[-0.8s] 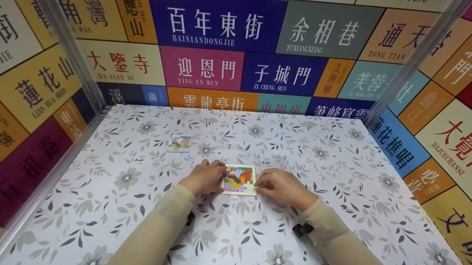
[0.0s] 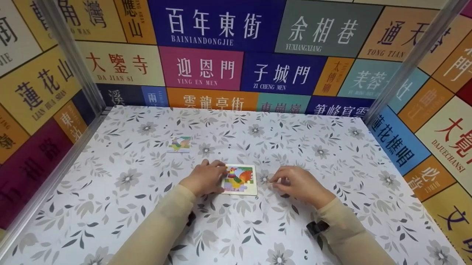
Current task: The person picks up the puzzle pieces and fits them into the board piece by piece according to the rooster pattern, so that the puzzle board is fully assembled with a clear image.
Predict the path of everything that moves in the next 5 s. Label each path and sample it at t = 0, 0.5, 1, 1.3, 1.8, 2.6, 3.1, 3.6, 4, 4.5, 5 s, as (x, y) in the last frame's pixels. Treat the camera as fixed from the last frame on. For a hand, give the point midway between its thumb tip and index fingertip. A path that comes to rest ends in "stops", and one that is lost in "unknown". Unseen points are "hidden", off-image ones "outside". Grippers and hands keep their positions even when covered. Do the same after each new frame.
small purple jigsaw piece: hidden (291, 180) (289, 179) (288, 180) (287, 180) (290, 180) (289, 179) (287, 181) (284, 180) (278, 182) (275, 183)
right hand: (276, 181) (288, 179) (291, 178) (293, 177) (292, 178) (292, 177) (293, 176) (291, 178) (290, 177) (284, 180) (281, 181)

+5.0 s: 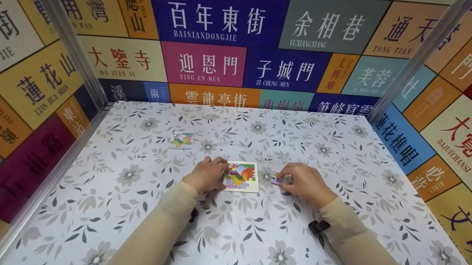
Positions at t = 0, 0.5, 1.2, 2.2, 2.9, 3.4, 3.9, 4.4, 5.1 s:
small purple jigsaw piece: (277, 180) (270, 181) (263, 184) (253, 183) (249, 184) stops
right hand: (283, 179) (277, 180) (270, 182) (261, 182) (258, 184) stops

